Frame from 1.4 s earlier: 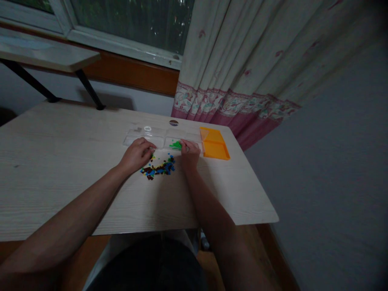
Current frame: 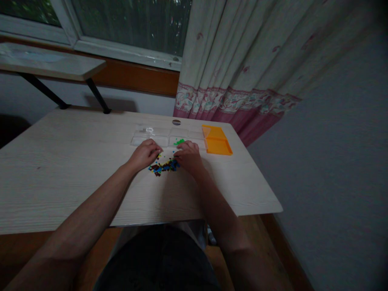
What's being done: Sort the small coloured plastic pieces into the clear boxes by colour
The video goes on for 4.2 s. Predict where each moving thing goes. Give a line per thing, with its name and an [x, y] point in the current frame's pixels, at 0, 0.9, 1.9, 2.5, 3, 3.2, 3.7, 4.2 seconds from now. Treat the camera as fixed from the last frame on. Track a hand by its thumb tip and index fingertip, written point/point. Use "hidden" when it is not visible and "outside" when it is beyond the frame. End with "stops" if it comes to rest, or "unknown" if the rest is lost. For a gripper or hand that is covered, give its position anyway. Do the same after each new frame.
left hand: [161, 151]/[162, 151] [162, 150]/[164, 151] [163, 182]/[166, 161] [165, 164]/[163, 152] [161, 152]/[162, 152] stops
right hand: [176, 158]/[174, 157] [187, 141]/[186, 141] [175, 150]/[174, 147] [170, 168]/[169, 157] [174, 159]/[171, 159] [173, 162]/[170, 159] [171, 160]/[171, 160] [191, 143]/[189, 143]

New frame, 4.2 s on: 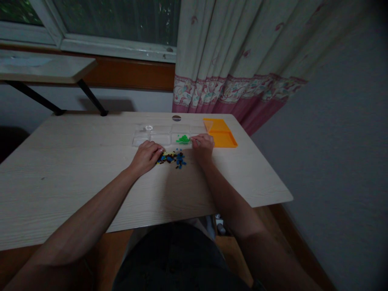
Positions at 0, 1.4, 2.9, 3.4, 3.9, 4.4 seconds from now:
right hand: [193, 138]/[192, 138] [183, 153]/[182, 153] [190, 138]/[188, 139] [190, 137]/[189, 137] [182, 153]/[181, 153] [181, 150]/[181, 151]

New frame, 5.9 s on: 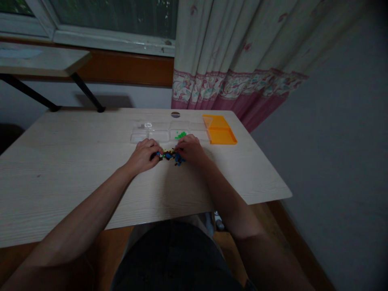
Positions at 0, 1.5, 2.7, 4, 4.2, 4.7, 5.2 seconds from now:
left hand: [159, 156]/[163, 154] [163, 158]/[163, 156] [160, 156]/[157, 154] [162, 157]/[160, 157] [163, 155]/[160, 155] [163, 147]/[160, 143] [163, 148]/[163, 145]

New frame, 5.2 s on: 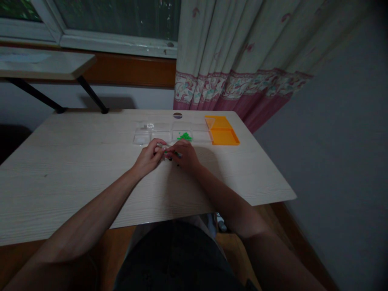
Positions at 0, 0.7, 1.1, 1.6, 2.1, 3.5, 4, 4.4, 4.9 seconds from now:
left hand: [166, 149]/[165, 145] [162, 152]/[164, 149] [161, 153]/[162, 153] [163, 156]/[165, 152] [160, 156]/[163, 153] [165, 147]/[163, 152] [160, 148]/[160, 146] [163, 154]/[162, 148] [161, 153]/[163, 150]
right hand: [165, 153]/[165, 153] [192, 135]/[191, 137] [192, 135]/[191, 137] [183, 139]/[182, 140] [176, 145]/[175, 145] [165, 151]/[165, 150] [187, 135]/[187, 137] stops

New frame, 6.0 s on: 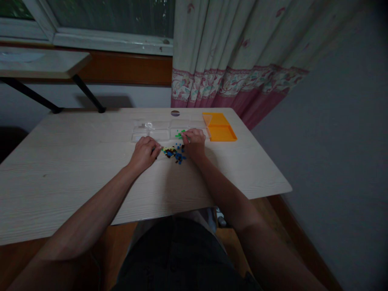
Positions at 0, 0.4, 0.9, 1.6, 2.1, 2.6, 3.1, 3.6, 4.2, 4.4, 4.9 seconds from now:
right hand: [183, 134]/[182, 135] [183, 134]/[181, 135] [164, 149]/[163, 146] [173, 139]/[172, 139] [186, 133]/[184, 133] [184, 133]/[182, 134] [165, 148]/[165, 144] [163, 147]/[162, 147] [187, 131]/[186, 132] [186, 132]/[184, 132] [183, 133]/[181, 133]

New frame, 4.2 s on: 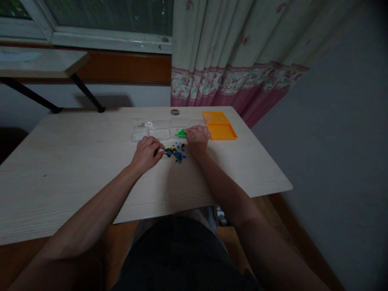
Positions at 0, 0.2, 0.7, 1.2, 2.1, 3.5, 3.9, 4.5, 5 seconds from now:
small green plastic piece: hidden hidden hidden hidden [168, 184] [172, 161] [163, 145] [171, 140] [186, 132]
left hand: [162, 152]/[164, 148] [161, 152]/[164, 148] [164, 153]/[165, 148] [165, 151]/[165, 149] [162, 144]/[161, 146] [172, 164]/[172, 165] [162, 143]/[161, 146] [162, 144]/[163, 147] [159, 143]/[161, 143]
right hand: [187, 130]/[186, 131] [186, 131]/[184, 131] [183, 132]/[181, 131] [181, 132]/[180, 132] [165, 145]/[164, 143] [179, 133]/[177, 134] [165, 147]/[163, 143] [171, 139]/[171, 140] [188, 130]/[187, 131]

